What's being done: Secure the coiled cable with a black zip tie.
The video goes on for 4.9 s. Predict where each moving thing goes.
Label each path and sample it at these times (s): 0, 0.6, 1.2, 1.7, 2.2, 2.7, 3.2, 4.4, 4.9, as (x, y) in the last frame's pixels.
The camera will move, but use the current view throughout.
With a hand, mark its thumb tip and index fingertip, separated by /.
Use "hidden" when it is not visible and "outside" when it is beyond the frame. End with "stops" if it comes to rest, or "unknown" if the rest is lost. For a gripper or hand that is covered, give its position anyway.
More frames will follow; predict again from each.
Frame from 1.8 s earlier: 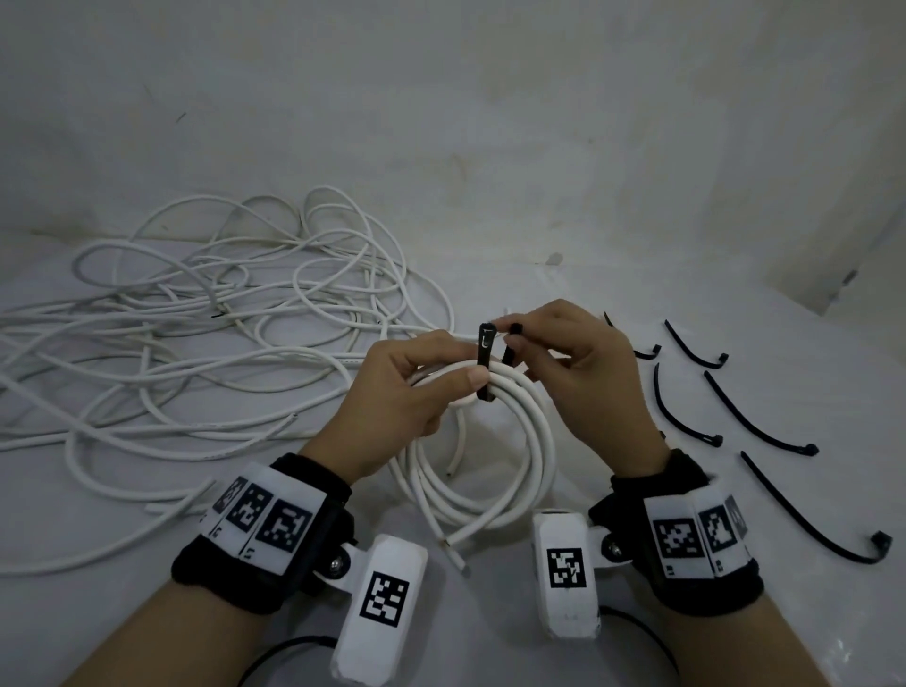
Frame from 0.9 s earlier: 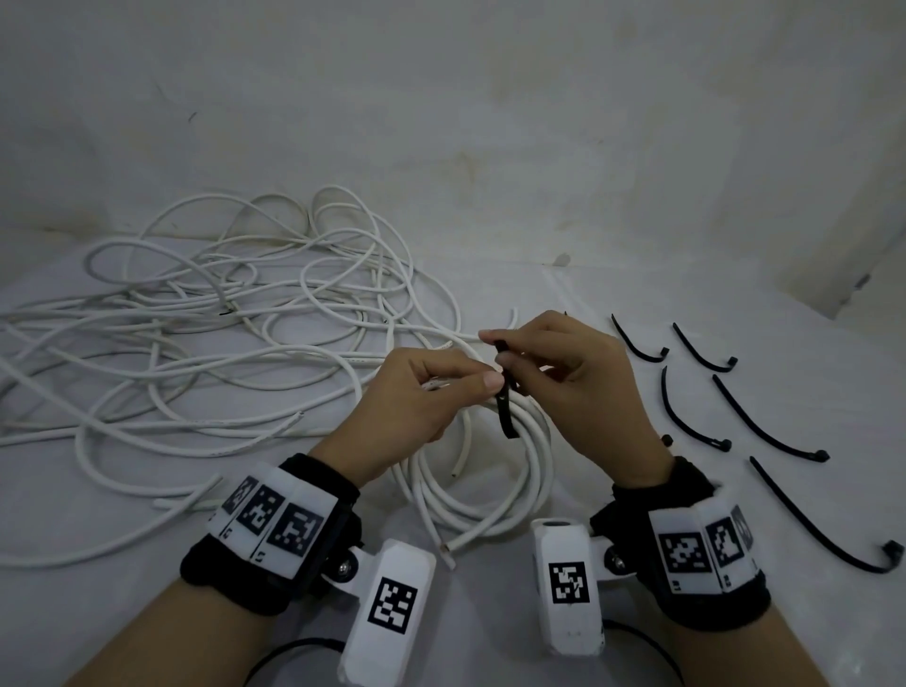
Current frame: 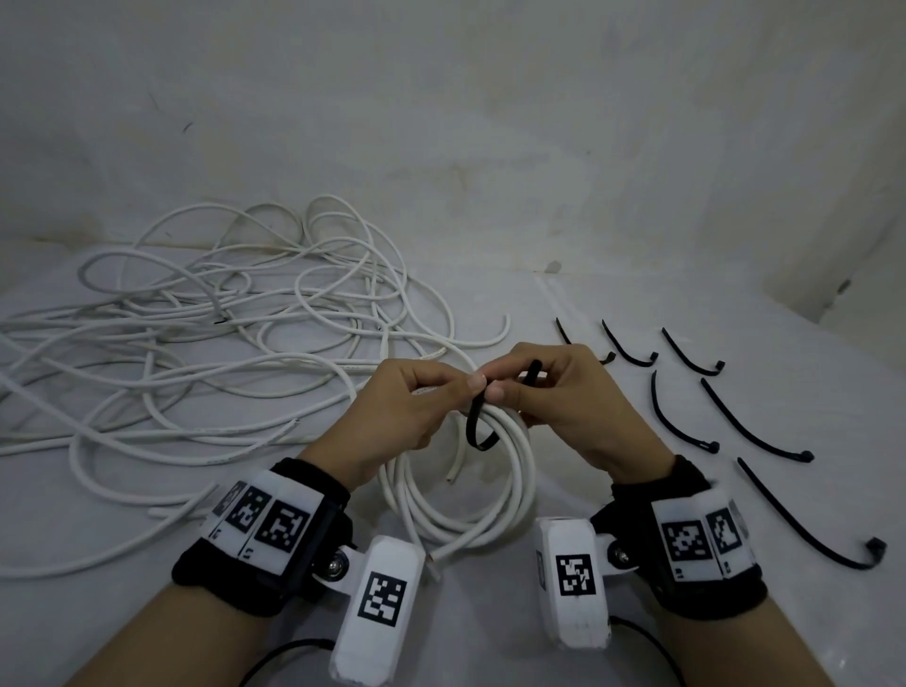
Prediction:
small coiled white cable: (460, 470) (457, 451) (463, 460) (461, 469) (455, 467) (451, 463) (458, 454) (445, 406) (444, 359)
black zip tie: (478, 404) (472, 369) (475, 380) (473, 386) (470, 389) (472, 389) (482, 374) (409, 301) (436, 246)
left hand: (480, 373)/(491, 394) (471, 368)/(479, 381) (470, 372)/(484, 385) (470, 375)/(483, 400) (485, 381)/(475, 398) (481, 386)/(477, 399) (487, 382)/(493, 366) (417, 323)/(419, 335) (367, 288)/(400, 355)
right hand: (483, 387)/(476, 379) (514, 353)/(518, 302) (489, 375)/(486, 362) (486, 376)/(486, 363) (485, 355)/(483, 332) (479, 340)/(484, 345) (489, 322)/(497, 333) (467, 327)/(452, 363) (490, 285)/(472, 324)

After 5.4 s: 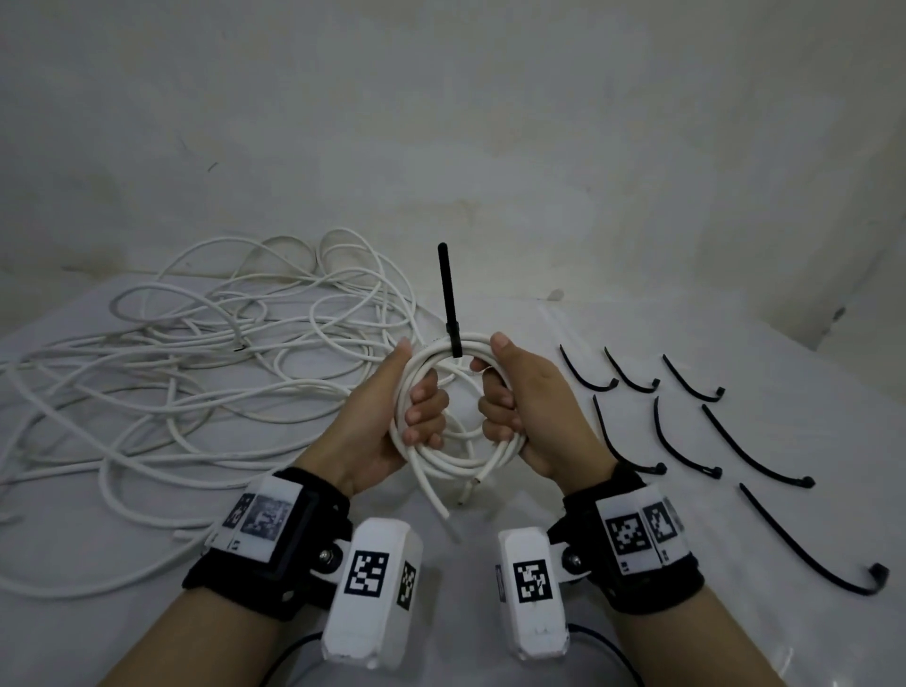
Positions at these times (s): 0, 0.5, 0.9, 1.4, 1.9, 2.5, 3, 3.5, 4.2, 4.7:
small coiled white cable: (457, 407) (423, 370) (425, 371) (425, 376) (425, 383) (445, 397) (480, 347) (653, 334) (711, 318) (698, 333)
black zip tie: (450, 303) (378, 275) (399, 282) (418, 277) (432, 283) (448, 292) (457, 248) (633, 255) (691, 287) (680, 306)
left hand: (407, 330)/(421, 393) (343, 314)/(380, 356) (360, 315)/(395, 353) (363, 307)/(395, 356) (347, 302)/(397, 360) (399, 326)/(404, 376) (415, 296)/(447, 330) (581, 279)/(613, 334) (566, 388)/(546, 352) (582, 384)/(551, 351)
right hand: (499, 331)/(479, 369) (419, 462)/(427, 424) (439, 414)/(441, 407) (432, 445)/(434, 423) (435, 432)/(444, 428) (481, 344)/(471, 371) (515, 320)/(517, 331) (702, 323)/(691, 354) (731, 312)/(735, 327) (714, 325)/(719, 335)

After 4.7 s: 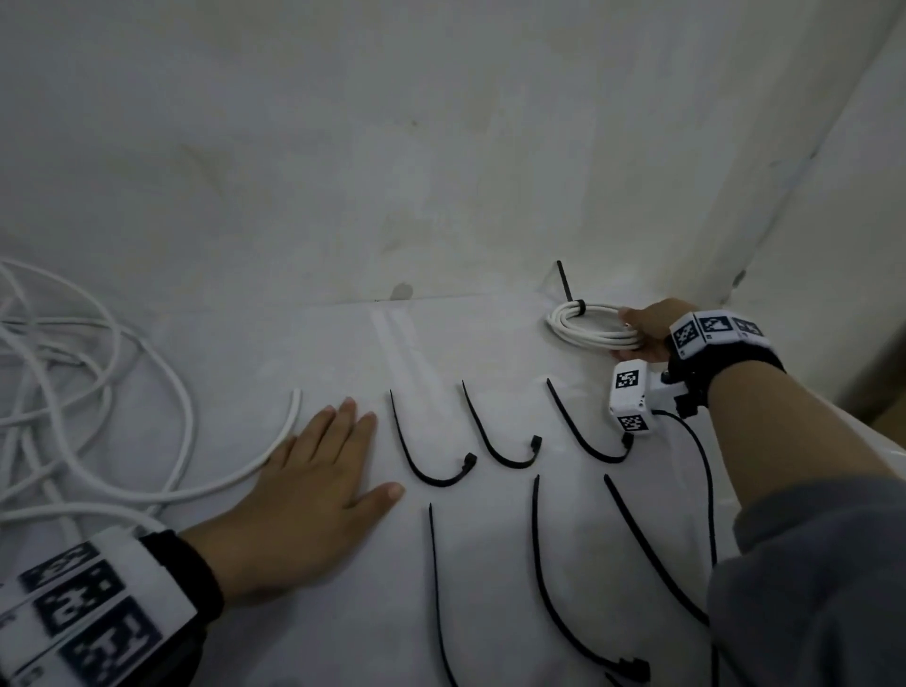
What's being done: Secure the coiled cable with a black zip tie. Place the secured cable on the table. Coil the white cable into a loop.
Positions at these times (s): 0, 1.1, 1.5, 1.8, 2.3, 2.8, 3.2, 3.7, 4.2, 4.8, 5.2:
left hand: (413, 479)/(372, 406) (404, 480)/(377, 409) (164, 495)/(208, 484) outside outside outside unknown
right hand: (611, 313)/(618, 325) (641, 304)/(644, 295) (425, 318)/(425, 332) outside outside outside/(256, 646) outside unknown

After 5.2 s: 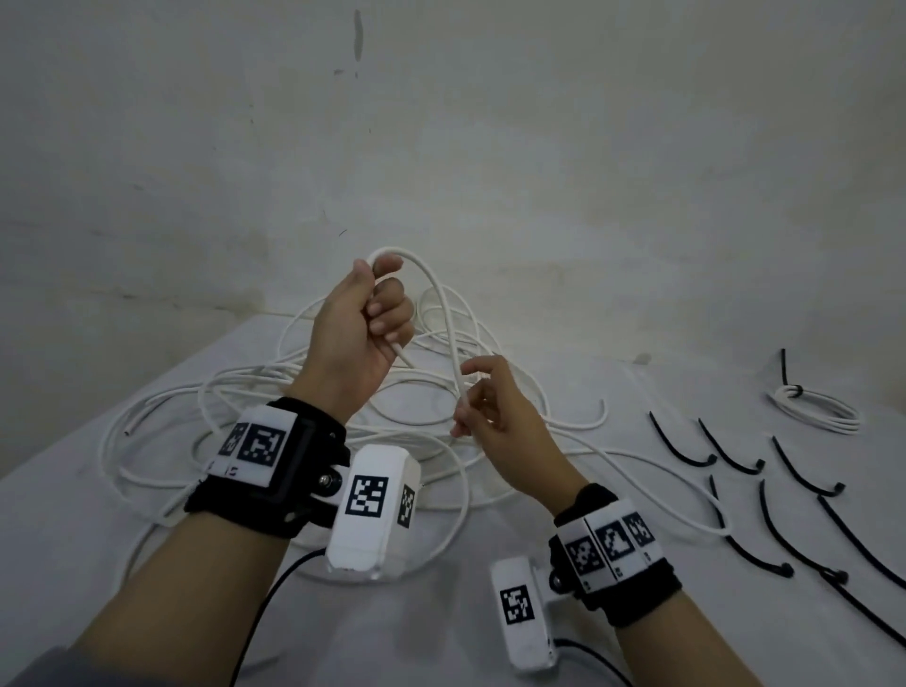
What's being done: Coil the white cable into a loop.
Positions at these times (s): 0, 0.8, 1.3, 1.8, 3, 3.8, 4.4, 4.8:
long white cable: (439, 297) (430, 381) (435, 389) (434, 371) (375, 332) (366, 313) (374, 320) (380, 325)
left hand: (366, 261)/(397, 269) (415, 335)/(429, 360) (416, 340)/(435, 373) (413, 336)/(429, 372) (307, 297)/(315, 329) (280, 306)/(289, 332) (298, 312)/(308, 339) (301, 313)/(312, 340)
right hand: (462, 404)/(457, 375) (455, 426)/(428, 423) (456, 428)/(443, 414) (427, 349)/(446, 333) (469, 358)/(470, 359) (484, 257)/(484, 260) (527, 271)/(528, 286) (534, 341)/(519, 337)

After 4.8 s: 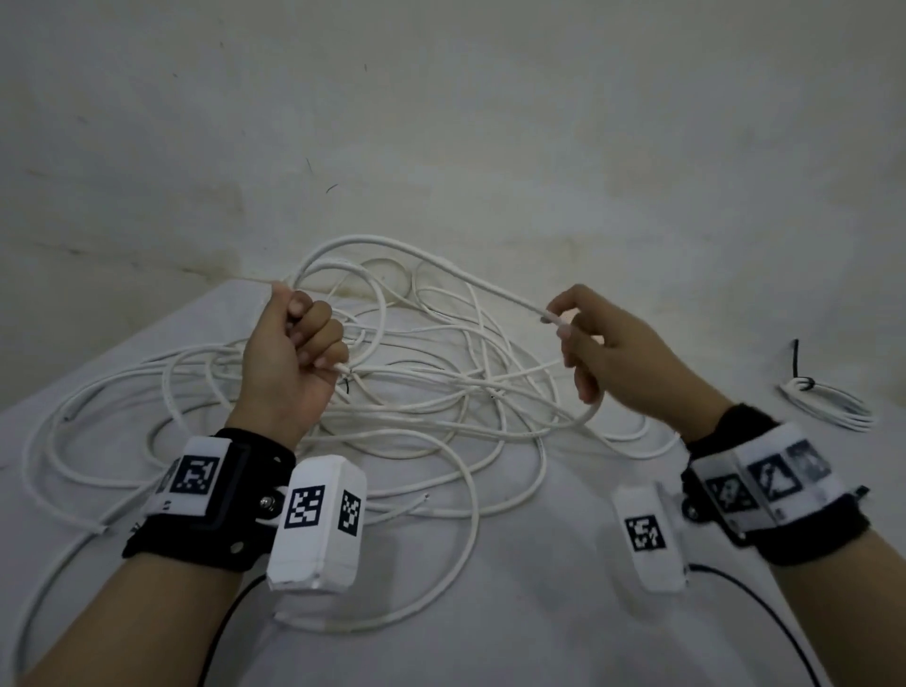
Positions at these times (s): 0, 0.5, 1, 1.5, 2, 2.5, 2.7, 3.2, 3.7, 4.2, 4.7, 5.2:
long white cable: (379, 300) (364, 321) (457, 378) (431, 344) (384, 313) (363, 289) (359, 290) (373, 293) (381, 305) (351, 301) (379, 331) (418, 377)
left hand: (282, 282)/(295, 316) (298, 275)/(315, 306) (440, 326)/(445, 365) (368, 282)/(370, 328) (304, 265)/(307, 307) (275, 264)/(283, 305) (265, 265)/(274, 303) (275, 264)/(284, 305) (289, 271)/(298, 309) (257, 263)/(275, 296) (338, 274)/(347, 316) (425, 306)/(415, 360)
right hand: (561, 327)/(544, 322) (489, 410)/(439, 405) (449, 338)/(471, 324) (492, 336)/(492, 368) (480, 339)/(481, 338) (453, 183)/(451, 186) (460, 218)/(460, 229) (521, 234)/(504, 234) (532, 310)/(523, 294) (521, 368)/(496, 365) (403, 395)/(383, 404) (396, 349)/(428, 329)

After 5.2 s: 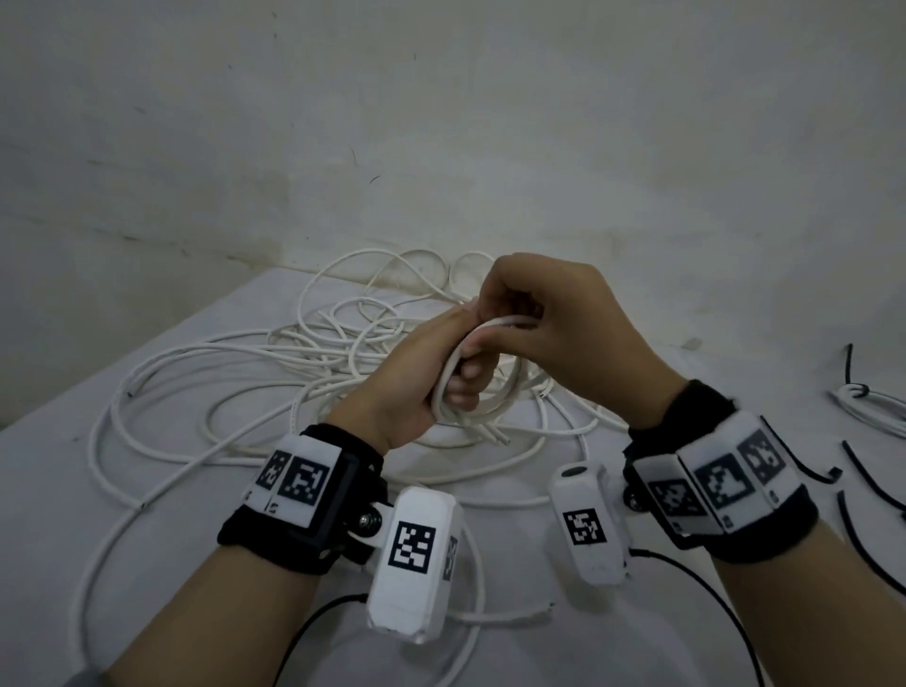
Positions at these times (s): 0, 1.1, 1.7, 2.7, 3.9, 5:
long white cable: (478, 365) (414, 304) (425, 308) (429, 314) (542, 399) (600, 402)
left hand: (486, 295)/(477, 349) (368, 265)/(358, 295) (388, 260)/(375, 294) (358, 254)/(384, 301) (544, 336)/(524, 382) (550, 329)/(582, 346)
right hand: (459, 337)/(490, 318) (556, 266)/(549, 267) (614, 247)/(612, 255) (574, 410)/(535, 409) (553, 338)/(550, 332) (671, 333)/(684, 394)

